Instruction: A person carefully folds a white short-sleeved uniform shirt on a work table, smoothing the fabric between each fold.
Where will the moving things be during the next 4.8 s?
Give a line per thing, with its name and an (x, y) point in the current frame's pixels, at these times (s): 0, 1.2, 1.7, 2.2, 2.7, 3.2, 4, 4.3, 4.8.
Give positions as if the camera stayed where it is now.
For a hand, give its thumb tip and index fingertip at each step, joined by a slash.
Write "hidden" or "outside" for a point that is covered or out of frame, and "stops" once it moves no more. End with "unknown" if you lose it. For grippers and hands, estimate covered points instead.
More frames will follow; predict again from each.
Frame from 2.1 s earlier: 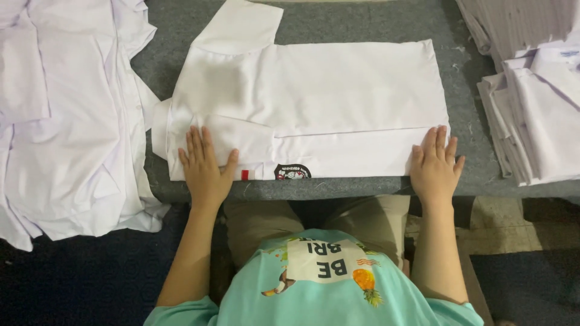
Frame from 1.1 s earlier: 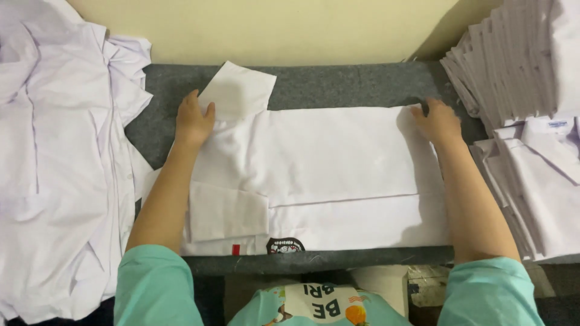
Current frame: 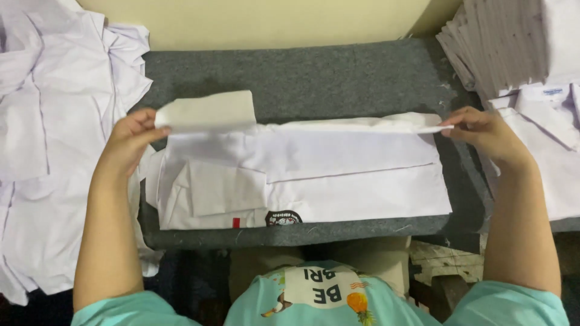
left hand: (169, 132)/(165, 124) (185, 145)/(183, 161) (175, 133)/(178, 140) (185, 148)/(184, 137) (188, 151)/(185, 139) (186, 155)/(184, 141) (185, 158)/(187, 142) (179, 137)/(183, 136) (181, 148)/(175, 134)
right hand: (445, 133)/(441, 127) (441, 118)/(443, 135) (427, 136)/(430, 139) (430, 142)/(428, 135) (434, 139)/(435, 133) (425, 144)/(428, 136) (429, 142)/(447, 120) (432, 128)/(442, 125) (437, 128)/(445, 121)

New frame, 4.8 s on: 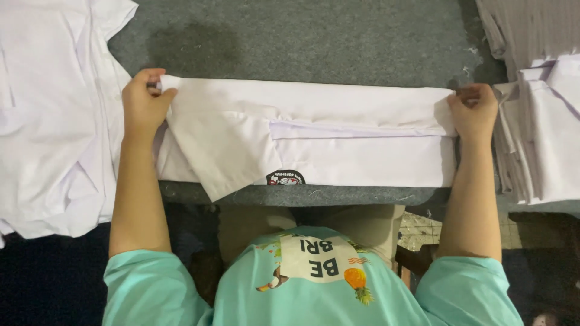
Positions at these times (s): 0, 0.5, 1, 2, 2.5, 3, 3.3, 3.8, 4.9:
left hand: (172, 90)/(165, 73) (166, 75)/(163, 86) (189, 77)/(179, 65) (212, 165)/(225, 153) (203, 190)/(214, 162) (189, 136)/(192, 138) (188, 130)/(185, 135) (210, 137)/(211, 132) (256, 117)/(242, 91)
right hand: (454, 96)/(464, 89) (442, 85)/(450, 86) (434, 78)/(450, 73) (400, 119)/(418, 96) (280, 161)/(262, 150) (261, 121)/(271, 131) (266, 121)/(272, 131) (258, 117)/(269, 109) (291, 125)/(301, 105)

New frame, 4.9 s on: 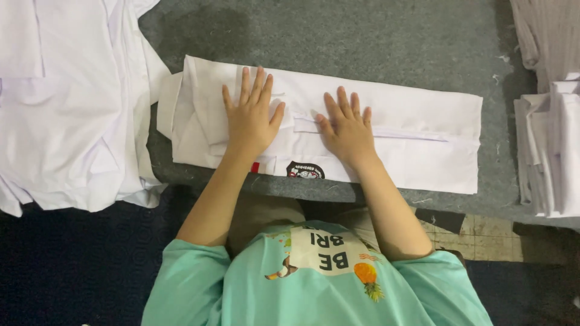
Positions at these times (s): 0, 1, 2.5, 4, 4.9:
white short-sleeved uniform shirt: (321, 129) (326, 129) (361, 104) (319, 112) (309, 97)
left hand: (282, 105)/(270, 78) (269, 102)/(273, 83) unknown
right hand: (317, 116)/(327, 97) (444, 116)/(462, 102) (435, 217)/(437, 200) (361, 231)/(368, 234) outside

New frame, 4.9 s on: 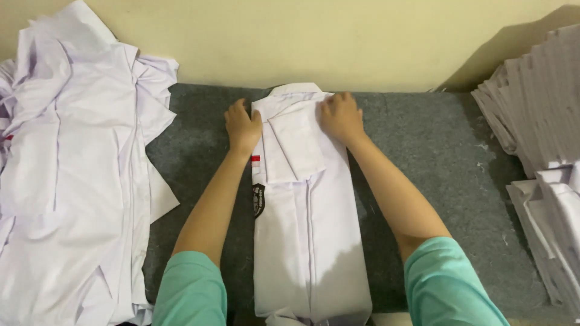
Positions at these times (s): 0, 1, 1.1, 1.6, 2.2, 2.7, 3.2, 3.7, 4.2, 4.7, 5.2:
white short-sleeved uniform shirt: (304, 195) (305, 199) (305, 199) (307, 199) (308, 198) (305, 192) (305, 192) (308, 210) (310, 228) (309, 241) (310, 243)
left hand: (258, 112)/(246, 105) (265, 99)/(265, 96) (264, 100)/(265, 97) (265, 99)/(265, 94) (282, 101)/(278, 85) (344, 99)/(330, 98) (342, 96)/(338, 98) (299, 188)/(300, 170) outside outside outside
right hand: (320, 105)/(328, 103) (334, 95)/(331, 89) (336, 97)/(331, 91) (339, 99)/(334, 95) (336, 95)/(340, 90) (342, 164)/(354, 173) (350, 176)/(354, 188) (336, 251)/(331, 222) outside outside outside

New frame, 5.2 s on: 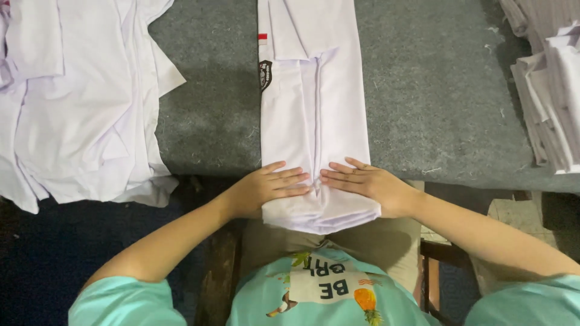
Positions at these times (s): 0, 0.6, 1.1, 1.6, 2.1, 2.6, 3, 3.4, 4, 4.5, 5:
white short-sleeved uniform shirt: (313, 86) (311, 66) (311, 68) (311, 68) (311, 76) (312, 77) (314, 74) (311, 76) (311, 76) (309, 74) (310, 71)
left hand: (286, 205)/(308, 191) (297, 120)/(297, 111) (292, 111)/(288, 96) (323, 159)/(329, 130) (329, 162)/(328, 128) (317, 139)/(315, 108) (312, 138)/(312, 115) (314, 140)/(304, 112) (266, 111)/(262, 107) (265, 105)/(262, 101) (356, 105)/(348, 102)
right hand: (346, 201)/(324, 184) (343, 132)/(337, 125) (335, 121)/(333, 115) (370, 140)/(372, 134) (362, 155)/(369, 141) (361, 154)/(367, 140) (339, 136)/(341, 114) (322, 134)/(324, 111) (361, 115)/(366, 114) (363, 105)/(360, 105) (367, 104)/(364, 100)

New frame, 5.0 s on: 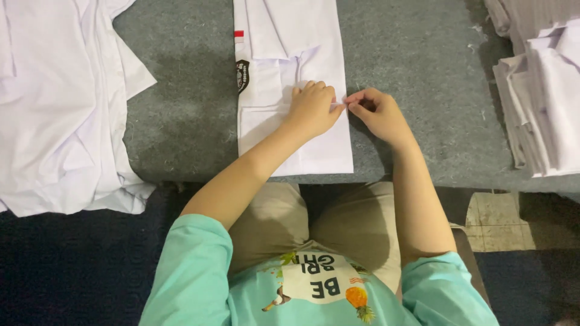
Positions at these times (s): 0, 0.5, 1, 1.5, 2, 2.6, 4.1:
left hand: (340, 108)/(332, 104) (349, 108)/(336, 110) (320, 100)/(308, 82) (253, 115)/(242, 116) (251, 115)/(245, 110) (278, 129)/(274, 118) (296, 144)/(271, 112)
right hand: (351, 109)/(349, 104) (349, 122)/(354, 119) (346, 120)/(349, 114) (344, 109)/(348, 112) (343, 105)/(343, 106) (340, 110)/(352, 108) (303, 118)/(301, 108)

